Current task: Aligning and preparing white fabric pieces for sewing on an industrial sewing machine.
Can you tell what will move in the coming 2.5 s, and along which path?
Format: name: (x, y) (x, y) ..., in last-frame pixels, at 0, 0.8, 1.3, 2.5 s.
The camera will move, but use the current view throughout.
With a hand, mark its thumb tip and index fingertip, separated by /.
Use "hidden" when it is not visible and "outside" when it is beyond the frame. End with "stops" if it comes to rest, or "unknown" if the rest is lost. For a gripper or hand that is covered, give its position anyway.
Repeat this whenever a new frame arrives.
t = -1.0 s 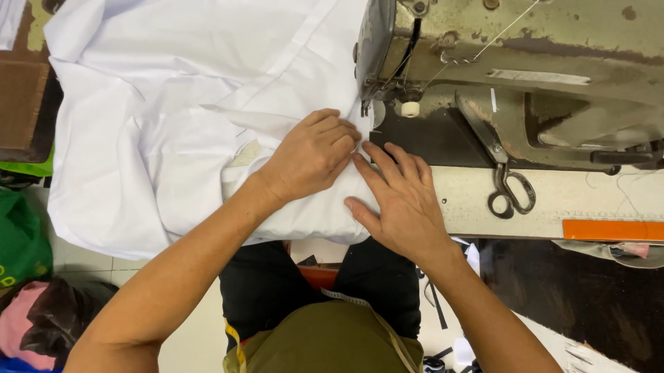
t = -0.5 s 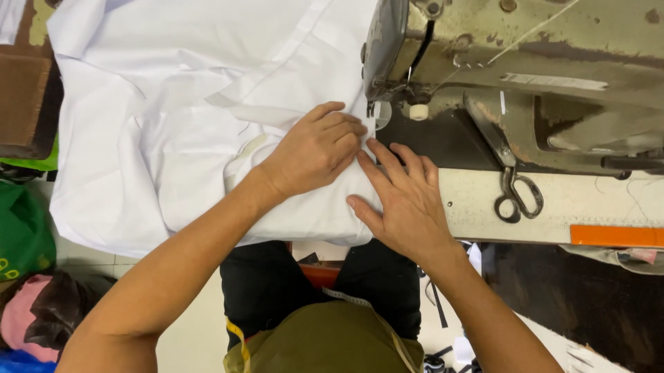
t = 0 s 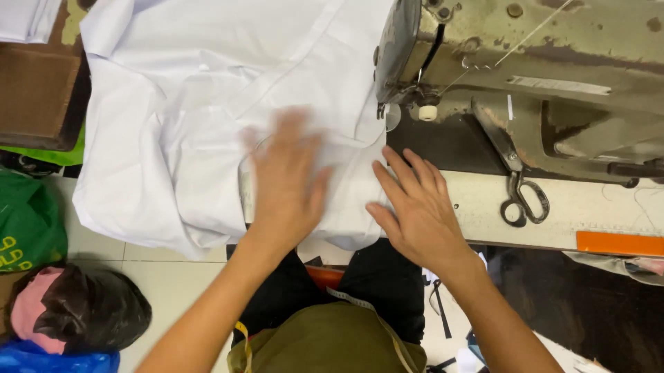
white fabric garment: (239, 118) (245, 96) (239, 97) (240, 101)
left hand: (325, 170)/(318, 138) (289, 128)/(281, 124) (333, 172)/(368, 136) (363, 170)/(360, 164)
right hand: (369, 207)/(374, 167) (370, 214)/(382, 176) (352, 162)/(346, 177) (359, 208)/(370, 175)

